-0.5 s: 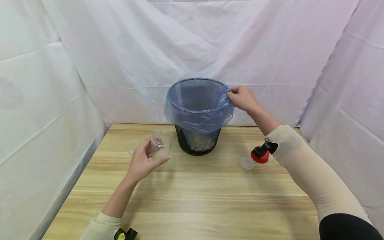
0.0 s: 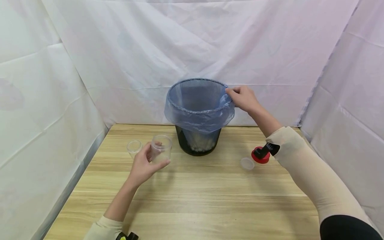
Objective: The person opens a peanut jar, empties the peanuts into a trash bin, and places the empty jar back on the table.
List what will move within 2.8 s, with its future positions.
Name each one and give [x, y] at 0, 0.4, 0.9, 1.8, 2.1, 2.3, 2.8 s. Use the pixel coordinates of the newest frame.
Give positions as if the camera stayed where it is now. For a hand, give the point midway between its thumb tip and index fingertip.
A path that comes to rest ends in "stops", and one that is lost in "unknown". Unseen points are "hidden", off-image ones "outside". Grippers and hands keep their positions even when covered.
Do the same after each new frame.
wide clear plastic jar: [161, 149] [159, 149] [160, 153] [162, 157] stops
left hand: [164, 153] [162, 153] [164, 156] [166, 160] stops
right hand: [226, 92] [232, 88] [240, 96] [243, 130] [242, 136] stops

